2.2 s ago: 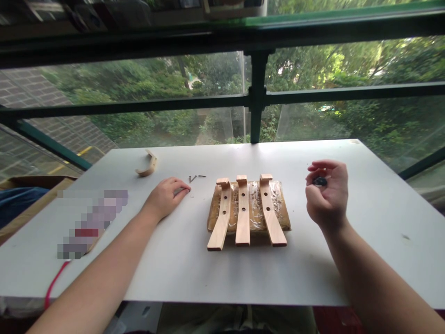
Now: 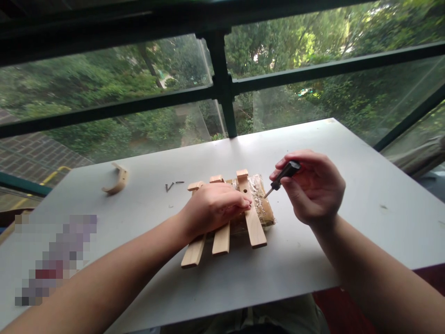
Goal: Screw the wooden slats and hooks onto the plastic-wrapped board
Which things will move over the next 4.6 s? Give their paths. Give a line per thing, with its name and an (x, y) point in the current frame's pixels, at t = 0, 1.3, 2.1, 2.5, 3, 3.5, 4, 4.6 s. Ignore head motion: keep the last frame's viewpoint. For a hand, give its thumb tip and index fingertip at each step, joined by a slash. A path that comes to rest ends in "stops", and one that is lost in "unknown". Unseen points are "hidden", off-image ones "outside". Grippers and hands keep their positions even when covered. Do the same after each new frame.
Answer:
black-handled screwdriver: (282, 177) (274, 184) (271, 185) (264, 186) (254, 185) (253, 185) (245, 184) (255, 184)
left hand: (245, 209)/(247, 210) (247, 207)/(238, 215) (246, 207)/(248, 197) (245, 206)/(248, 197) (246, 205)/(248, 196) (245, 205)/(247, 197) (245, 205)/(244, 200) (244, 205)/(248, 201)
right hand: (284, 183)/(291, 159) (272, 190)/(290, 167) (276, 189)/(294, 167) (264, 195)/(280, 169) (243, 192)/(240, 182) (239, 187)/(245, 183) (245, 193)/(233, 179) (249, 197)/(246, 185)

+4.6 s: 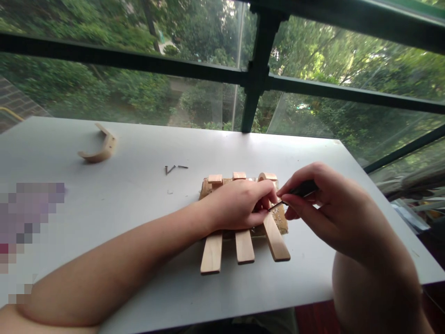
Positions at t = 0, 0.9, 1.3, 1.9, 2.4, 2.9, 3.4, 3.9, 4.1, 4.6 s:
black-handled screwdriver: (297, 193) (295, 192) (296, 191) (292, 192) (294, 191) (292, 191) (286, 197) (288, 194) (287, 192) (292, 190)
left hand: (265, 209)/(271, 206) (269, 213)/(265, 209) (276, 211)/(269, 207) (275, 208)/(273, 208) (277, 211)/(275, 210) (275, 209)/(269, 211) (275, 210)/(270, 213) stops
right hand: (285, 204)/(287, 192) (280, 196)/(293, 192) (280, 194)/(292, 190) (292, 204)/(285, 176) (280, 201)/(289, 189) (273, 204)/(282, 190) (288, 211)/(279, 186) (278, 206)/(280, 193) (277, 203)/(281, 191) (278, 199)/(289, 185)

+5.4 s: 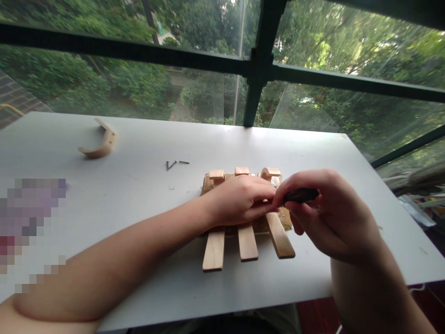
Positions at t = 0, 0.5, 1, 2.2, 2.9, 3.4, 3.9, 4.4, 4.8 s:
black-handled screwdriver: (296, 197) (296, 197) (297, 196) (300, 194) (304, 191) (296, 194) (301, 191) (294, 194) (292, 195)
left hand: (280, 208)/(273, 210) (278, 208)/(270, 210) (278, 208)/(275, 208) (270, 209)/(276, 209) (280, 207)/(282, 206) (279, 205)/(276, 207) (277, 204)/(280, 208) (277, 208)/(278, 209) (277, 209)/(283, 204)
right hand: (290, 212)/(288, 191) (283, 209)/(291, 195) (300, 219)/(301, 174) (282, 207)/(298, 186) (284, 203)/(304, 181) (294, 202)/(291, 178) (288, 198)/(296, 180) (299, 202)/(295, 168) (295, 203)/(292, 174)

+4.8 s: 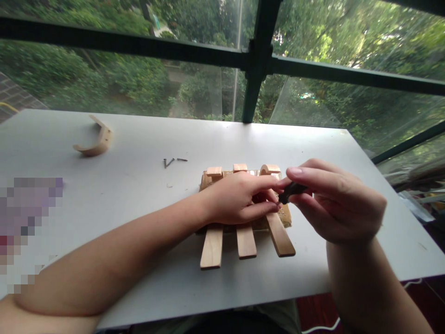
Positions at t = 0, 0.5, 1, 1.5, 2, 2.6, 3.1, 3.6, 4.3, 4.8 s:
black-handled screwdriver: (291, 192) (296, 192) (301, 204) (293, 201) (295, 196) (288, 201) (289, 204) (290, 205) (289, 207) (290, 203)
curved wooden hook slat: (273, 216) (273, 216) (276, 212) (274, 212) (277, 207) (272, 213) (273, 217) stops
left hand: (276, 206)/(282, 201) (268, 202)/(279, 204) (263, 205)/(275, 203) (260, 198)/(267, 202) (261, 192)/(276, 196) (263, 190)/(277, 191) (265, 204)/(267, 202) (266, 208)/(271, 203) (253, 206)/(271, 210) (263, 217)/(267, 210)
right hand: (294, 200)/(290, 170) (296, 193)/(302, 161) (288, 216)/(283, 207) (278, 206)/(276, 205) (279, 200)/(276, 199) (273, 206)/(272, 204) (271, 211)/(275, 208) (271, 214)/(279, 211) (271, 216)/(276, 215) (270, 214)/(276, 215)

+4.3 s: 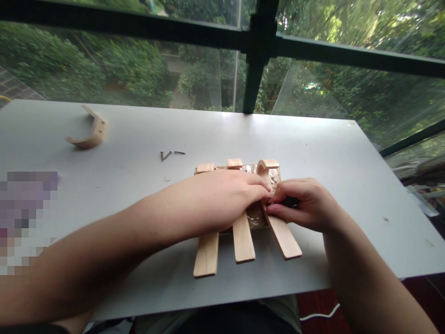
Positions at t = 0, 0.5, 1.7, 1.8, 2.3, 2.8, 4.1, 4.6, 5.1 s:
black-handled screwdriver: (291, 202) (292, 199) (299, 200) (299, 200) (329, 201) (294, 202) (309, 185) (304, 190) (304, 184)
left hand: (253, 201)/(272, 205) (263, 213)/(267, 205) (271, 203)/(274, 204) stops
right hand: (271, 212)/(277, 210) (270, 209)/(276, 210) (283, 211)/(274, 194) (283, 211)/(274, 195) (419, 193)/(416, 207) (384, 139)/(359, 189) (321, 182)/(324, 168) (313, 184)/(336, 171) (300, 191)/(332, 157)

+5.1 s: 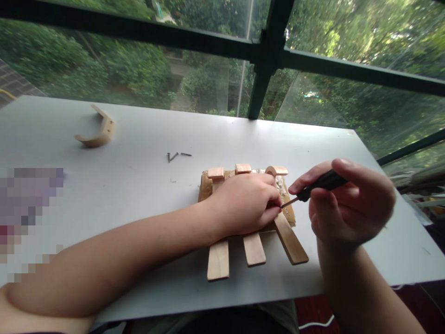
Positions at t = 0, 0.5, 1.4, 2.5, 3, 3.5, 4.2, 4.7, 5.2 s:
black-handled screwdriver: (314, 189) (317, 188) (319, 198) (320, 189) (322, 192) (318, 193) (322, 199) (323, 194) (323, 194)
left hand: (280, 208)/(278, 208) (278, 207)/(278, 208) (279, 209)/(276, 210) (277, 207)/(277, 210) (277, 208)/(276, 209) (278, 208)/(276, 210) (284, 216)/(274, 211) (278, 211)/(277, 211) (281, 210)/(277, 209)
right hand: (309, 195)/(343, 165) (325, 194)/(345, 166) (316, 210)/(349, 176) (327, 203)/(358, 167) (306, 201)/(352, 167) (317, 206)/(359, 167) (311, 205)/(308, 188) (318, 203)/(339, 179) (315, 203)/(343, 183)

